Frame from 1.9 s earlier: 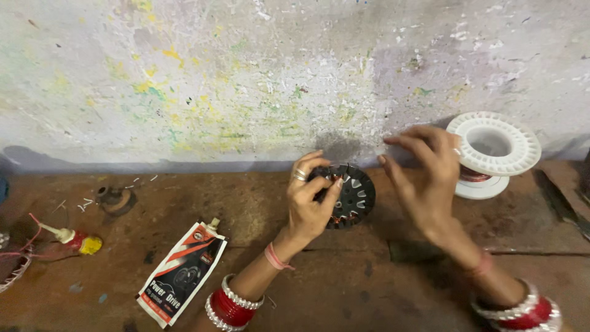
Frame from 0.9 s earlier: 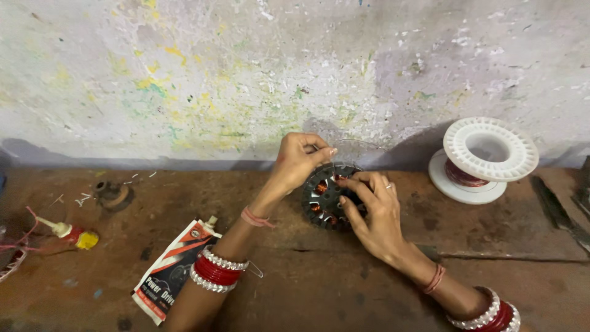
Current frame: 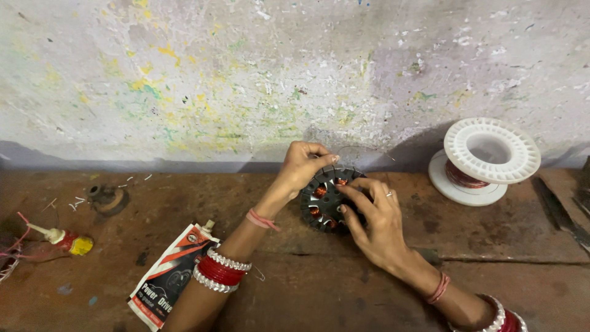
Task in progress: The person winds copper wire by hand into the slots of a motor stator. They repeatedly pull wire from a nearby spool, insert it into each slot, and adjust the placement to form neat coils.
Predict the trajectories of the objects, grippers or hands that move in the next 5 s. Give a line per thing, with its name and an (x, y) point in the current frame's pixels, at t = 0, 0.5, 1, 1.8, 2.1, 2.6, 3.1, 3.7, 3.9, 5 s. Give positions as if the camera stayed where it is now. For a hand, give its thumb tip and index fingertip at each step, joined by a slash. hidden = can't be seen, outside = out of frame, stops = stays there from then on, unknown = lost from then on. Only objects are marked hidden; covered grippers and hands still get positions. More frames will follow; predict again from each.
thin copper wire strand: (350, 148) (342, 162) (368, 168) (369, 184) (369, 183) (367, 186) (366, 189) (358, 203) (356, 207) (352, 213)
left hand: (334, 158)/(335, 160) (330, 170)/(333, 163) (336, 165)/(336, 161) (339, 167)/(343, 161) (340, 165)/(345, 159) (340, 166)/(346, 161) (341, 167)/(347, 162) (342, 171)/(348, 165) (342, 175)/(347, 168) (342, 184)/(339, 167)
right hand: (346, 208)/(342, 186) (337, 216)/(333, 193) (381, 171)/(380, 172) (370, 186)/(376, 186) (370, 186)/(374, 184) (368, 190)/(371, 187) (367, 192)/(370, 187) (358, 206)/(363, 201) (355, 209)/(361, 208) (354, 214)/(355, 214)

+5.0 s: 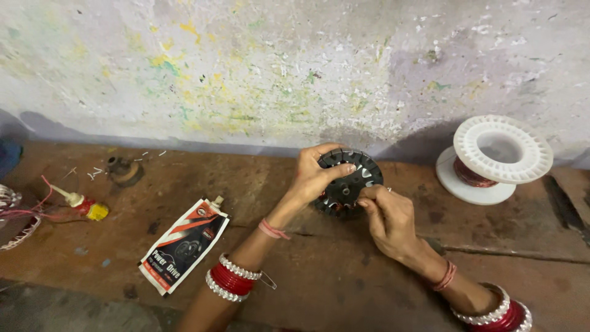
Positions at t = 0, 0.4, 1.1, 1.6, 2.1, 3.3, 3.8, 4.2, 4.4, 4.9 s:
thin copper wire strand: (360, 196) (351, 204) (346, 209) (350, 209) (369, 200) (378, 160) (392, 160) (389, 172) (394, 166) (394, 161)
left hand: (351, 168)/(350, 152) (351, 166)/(348, 153) (336, 171)/(361, 169) (357, 193)/(355, 172) (351, 177)/(345, 171) (345, 173)/(341, 170) (345, 174)/(341, 172) (344, 174)/(341, 172) (345, 173)/(341, 172) (340, 171)/(339, 169)
right hand: (362, 197)/(363, 197) (352, 206)/(353, 204) (350, 216)/(351, 211) (351, 213)/(352, 209) (375, 195)/(376, 194) (447, 138)/(411, 128) (471, 129)/(434, 139) (416, 204)/(410, 197) (422, 168)/(418, 170) (430, 176)/(428, 162)

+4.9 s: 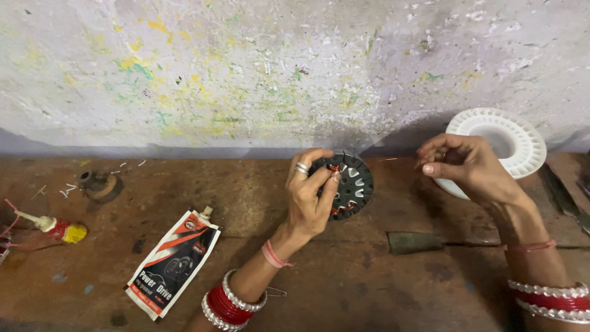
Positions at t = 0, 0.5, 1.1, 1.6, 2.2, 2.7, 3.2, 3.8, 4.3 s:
thin copper wire strand: (389, 160) (378, 155) (384, 156) (383, 156) (388, 155) (378, 157) (331, 143) (334, 141) (337, 145)
left hand: (335, 175)/(333, 173) (336, 177)/(333, 173) (338, 177)/(334, 174) (335, 176)/(332, 174) (337, 174)/(334, 174) (334, 171)/(332, 169) (327, 138)/(329, 138) (332, 143)/(329, 144) (329, 150)/(333, 148)
right hand: (426, 172)/(422, 158) (421, 153)/(412, 150) (431, 139)/(426, 138) (435, 133)/(418, 134) (430, 165)/(436, 158) (346, 203)/(342, 170) (347, 204)/(341, 173) (348, 203)/(342, 166) (351, 204)/(344, 167)

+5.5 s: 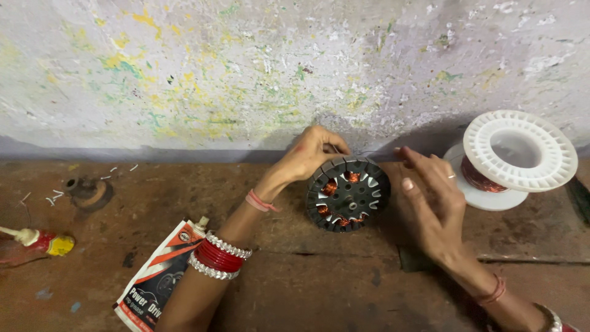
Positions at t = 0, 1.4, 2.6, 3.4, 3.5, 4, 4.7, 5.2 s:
thin copper wire strand: (378, 154) (375, 183) (371, 208) (379, 223) (378, 224) (373, 234) (377, 227) (363, 198)
left hand: (346, 160)/(349, 156) (346, 159)/(354, 153) (349, 190)/(359, 157) (348, 185)/(358, 158) (349, 185)/(359, 157) (358, 184)/(354, 150) (361, 211)/(354, 196) (360, 199)/(349, 194)
right hand: (405, 180)/(408, 150) (392, 194)/(381, 186) (390, 206)/(381, 209) (401, 227)/(389, 224) (403, 228)/(388, 225) (390, 235)/(380, 234) (403, 232)/(390, 226) (410, 216)/(413, 207)

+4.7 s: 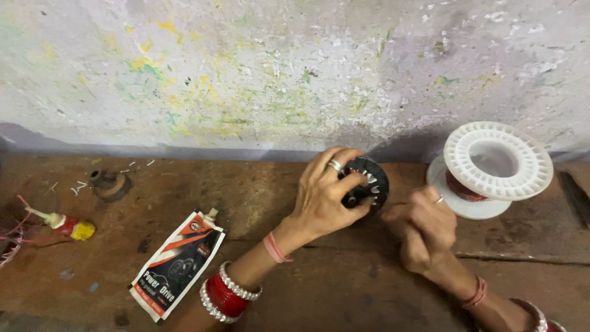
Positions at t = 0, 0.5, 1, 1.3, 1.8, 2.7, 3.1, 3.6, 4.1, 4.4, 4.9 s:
thin copper wire strand: (381, 213) (369, 187) (357, 170) (362, 142) (369, 138) (371, 135) (371, 133) (370, 134) (366, 141) (392, 165) (392, 164)
left hand: (367, 199)/(361, 185) (366, 188)/(356, 184) (354, 174)/(351, 173) (358, 143)/(358, 141) (364, 138)/(367, 135) (365, 137)/(368, 131) (364, 137)/(367, 132) (364, 136)/(366, 133) (357, 144)/(358, 142) (352, 151)/(358, 146) (356, 154)/(359, 147)
right hand: (405, 218)/(393, 212) (412, 203)/(415, 194) (371, 209)/(362, 184) (368, 211)/(357, 185) (366, 213)/(356, 186) (364, 215)/(354, 191) (366, 214)/(355, 185) (367, 214)/(354, 188) (365, 217)/(354, 197) (369, 209)/(361, 188) (396, 172)/(399, 162)

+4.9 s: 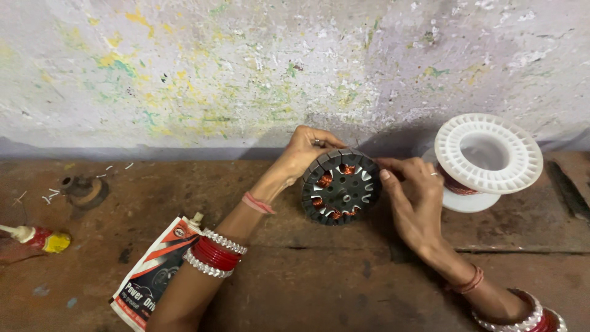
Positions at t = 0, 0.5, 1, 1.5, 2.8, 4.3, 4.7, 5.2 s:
thin copper wire strand: (378, 163) (386, 168) (379, 178) (377, 172) (376, 181) (356, 177) (355, 189) (353, 184)
left hand: (341, 153)/(344, 146) (343, 153)/(346, 147) (343, 153)/(349, 146) (344, 153)/(349, 145) (344, 154)/(352, 147) (344, 158)/(351, 151) (340, 152)/(347, 148) (348, 179)/(352, 152)
right hand: (383, 172)/(385, 161) (393, 172)/(390, 172) (386, 180)/(386, 184) (380, 176)/(382, 170) (380, 183)/(381, 182) (362, 192)/(360, 173) (361, 196)/(357, 186) (350, 193)/(367, 186)

